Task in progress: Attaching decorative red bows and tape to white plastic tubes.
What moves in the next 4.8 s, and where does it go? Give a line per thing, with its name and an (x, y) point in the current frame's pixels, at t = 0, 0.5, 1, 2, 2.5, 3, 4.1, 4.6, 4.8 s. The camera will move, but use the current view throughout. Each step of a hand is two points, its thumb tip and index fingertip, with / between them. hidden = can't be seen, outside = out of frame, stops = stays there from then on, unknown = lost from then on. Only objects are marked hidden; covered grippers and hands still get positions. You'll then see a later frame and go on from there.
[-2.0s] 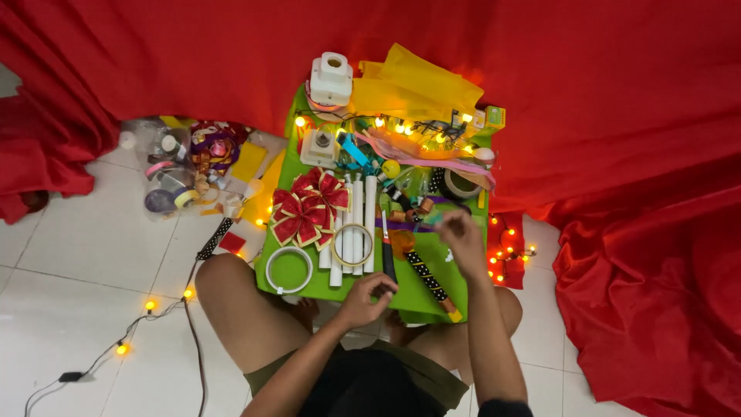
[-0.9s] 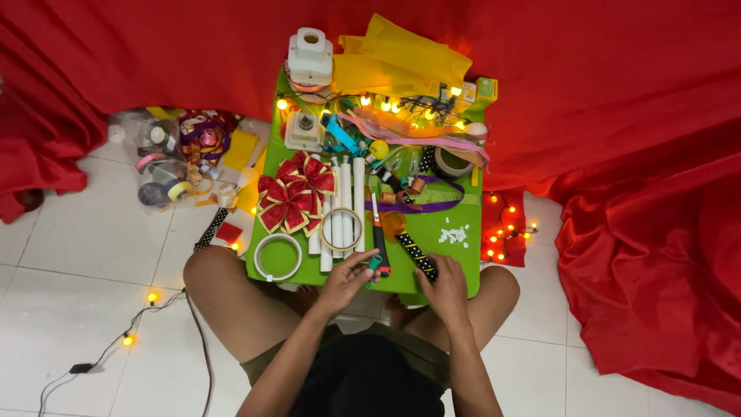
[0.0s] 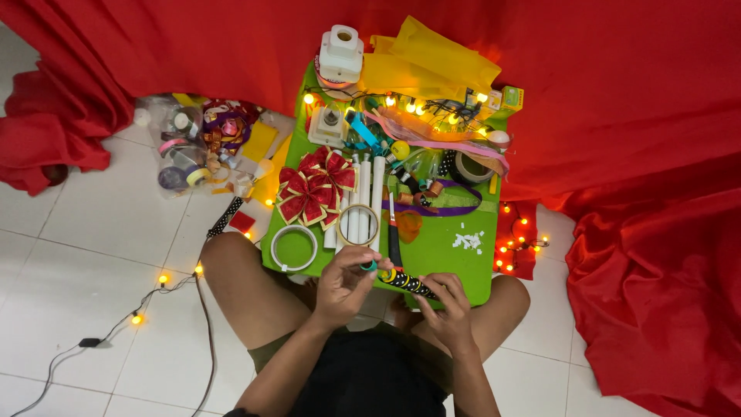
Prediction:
black polka-dot wrapped tube with yellow ends: (417, 286) (415, 284) (414, 283) (414, 279) (413, 280) (413, 280) (434, 275) (421, 279) (421, 283)
small teal ribbon-wrapped socket: (368, 265) (381, 268) (374, 258) (377, 257) (378, 256) (374, 255) (384, 347) hidden hidden
left hand: (377, 277)/(371, 258) (382, 279)/(381, 261) (378, 272)/(369, 251) (377, 268)/(369, 256) (379, 267)/(371, 255) (373, 266)/(374, 246) (400, 350)/(392, 347) (418, 343)/(402, 326) (413, 347)/(399, 328)
right hand: (415, 296)/(419, 278) (414, 295)/(419, 277) (412, 295)/(418, 276) (413, 291)/(419, 272) (412, 293)/(419, 275) (412, 292)/(419, 275) (430, 282)/(438, 269) (426, 289)/(428, 273) (426, 293)/(426, 275)

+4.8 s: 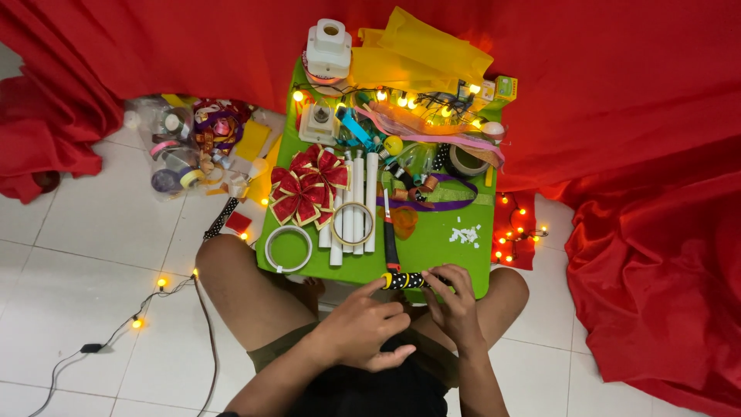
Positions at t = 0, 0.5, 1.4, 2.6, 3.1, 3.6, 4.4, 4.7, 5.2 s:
black polka-dot wrapped tube with yellow ends: (417, 280) (414, 284) (412, 283) (395, 289) (430, 291) (415, 281) (404, 277) stops
small teal ribbon-wrapped socket: hidden hidden hidden hidden (318, 275) (333, 270) (360, 285) (363, 277) (365, 268)
left hand: (409, 346)/(396, 327) (398, 340)/(386, 324) (393, 348)/(381, 329) (382, 349)/(370, 339) (326, 295)/(330, 271) (343, 271)/(331, 267) (373, 288)/(364, 280) (376, 289)/(359, 274) (366, 278)/(368, 253)
right hand: (424, 290)/(422, 272) (420, 295)/(419, 275) (420, 297)/(415, 277) (405, 300)/(398, 281) (425, 302)/(426, 282) (417, 291)/(417, 273) (410, 288)/(408, 268) stops

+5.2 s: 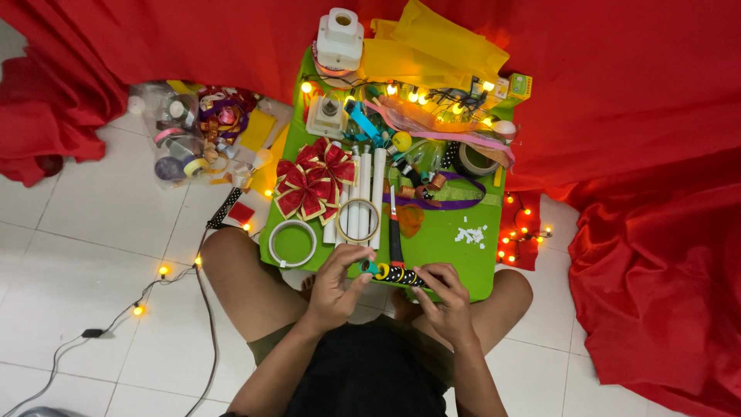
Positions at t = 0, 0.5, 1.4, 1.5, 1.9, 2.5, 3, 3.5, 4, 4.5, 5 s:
black polka-dot wrapped tube with yellow ends: (410, 277) (412, 277) (414, 276) (414, 276) (413, 279) (414, 278) (428, 266) (449, 262) (455, 263) stops
small teal ribbon-wrapped socket: (369, 266) (377, 269) (380, 270) (381, 269) (380, 274) (387, 299) (348, 264) (377, 268) (412, 281) (425, 279) (417, 283)
left hand: (370, 276)/(372, 251) (374, 279)/(379, 261) (368, 280)/(381, 261) (369, 279)/(381, 262) (370, 283)/(380, 268) (387, 306)/(394, 293) (348, 270)/(354, 252) (379, 276)/(376, 267) (408, 289)/(409, 272) (401, 282)/(405, 275) (398, 278)/(400, 274)
right hand: (413, 289)/(414, 268) (414, 289)/(414, 269) (415, 288)/(417, 268) (416, 288)/(417, 268) (415, 291)/(417, 270) (414, 281)/(413, 268) (425, 275)/(427, 260) (454, 275)/(450, 258) (410, 295)/(411, 273) (423, 285)/(426, 272) (401, 287)/(402, 276)

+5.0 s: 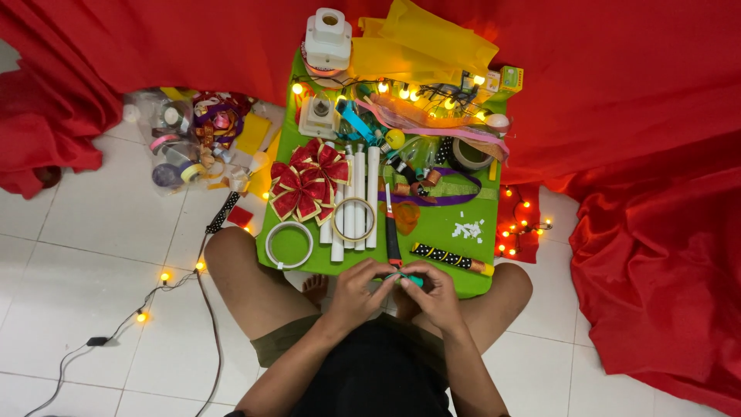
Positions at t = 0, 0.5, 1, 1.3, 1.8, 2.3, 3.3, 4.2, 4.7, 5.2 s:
black polka-dot wrapped tube with yellow ends: (452, 258) (452, 258) (452, 258) (452, 258) (452, 258) (447, 257) (414, 273) stops
small teal ribbon-wrapped socket: (415, 280) (421, 282) (417, 302) (415, 300) (409, 298) (357, 243) (377, 279) (378, 277) (380, 274) (384, 275)
left hand: (395, 276)/(397, 271) (397, 284)/(400, 281) (394, 315)/(398, 311) (390, 307)/(398, 295) (395, 312)/(403, 292) (364, 262)/(362, 239) (390, 281)/(380, 257) (386, 282)/(385, 266) (380, 278)/(381, 264) (379, 278)/(384, 265)
right hand: (399, 284)/(400, 273) (407, 283)/(406, 278) (406, 311)/(405, 310) (405, 307)/(401, 304) (424, 295)/(420, 262) (447, 266)/(442, 250) (418, 277)/(417, 264) stops

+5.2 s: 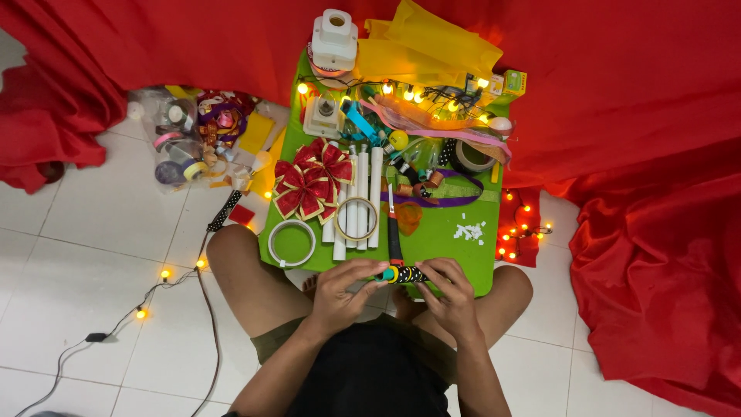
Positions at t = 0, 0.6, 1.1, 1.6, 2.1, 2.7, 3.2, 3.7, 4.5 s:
black polka-dot wrapped tube with yellow ends: (415, 275) (415, 274) (414, 277) (414, 279) (416, 279) (416, 279) (406, 280) (396, 285) (358, 295)
small teal ribbon-wrapped socket: (387, 275) (390, 272) (384, 268) (386, 271) (390, 271) (391, 270) (396, 264) (393, 262) (361, 262)
left hand: (382, 277)/(387, 265) (384, 277)/(389, 265) (384, 280)/(387, 252) (384, 277)/(388, 263) (386, 278)/(393, 263) (392, 284)/(401, 261) (385, 289)/(394, 242) (385, 272)/(410, 262) (358, 269)/(373, 267)
right hand: (417, 279)/(416, 263) (418, 279)/(417, 261) (414, 283)/(413, 265) (414, 285)/(416, 266) (417, 287)/(419, 268) (416, 287)/(419, 268) (401, 292)/(406, 270) (392, 296)/(393, 274) (430, 162)/(440, 152)

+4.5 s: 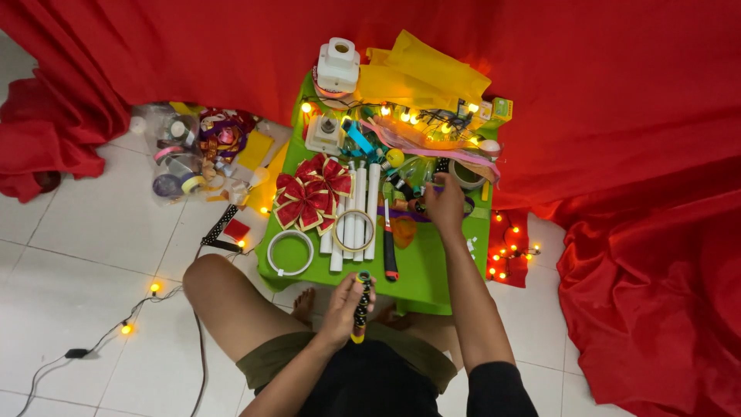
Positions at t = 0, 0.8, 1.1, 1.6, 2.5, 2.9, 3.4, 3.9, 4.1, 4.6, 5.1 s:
black polka-dot wrapped tube with yellow ends: (361, 308) (374, 293) (372, 293) (374, 292) (376, 297) (359, 294) (347, 286) (346, 286) (348, 287) (344, 294) (342, 296)
small teal ribbon-wrapped socket: (364, 278) (386, 280) (395, 278) (395, 277) (400, 280) (400, 283) (401, 283) (399, 283) (400, 285) (395, 289) (393, 290)
clear candle-shaped light bulb: (427, 177) (432, 206) (419, 259) (413, 260) (418, 268) (424, 279) (424, 285) (425, 284) (426, 286) (420, 288) (419, 290)
left hand: (360, 284)/(374, 283) (383, 291)/(388, 288) (391, 284)/(395, 281) (394, 284)/(397, 281) (397, 288)/(398, 283) (395, 293)/(391, 278) (390, 291)/(386, 275) (390, 289)/(386, 273) (391, 292)/(390, 274) (391, 295)/(393, 281) (390, 295)/(392, 284)
right hand: (428, 186)/(437, 177) (439, 207)/(442, 184) (421, 275)/(434, 247) (407, 273)/(416, 234) (429, 269)/(418, 244) (430, 266)/(424, 255) (433, 282)/(430, 281) (428, 291)/(431, 274) (428, 292)/(432, 273) (423, 298)/(423, 276) (419, 296)/(418, 277)

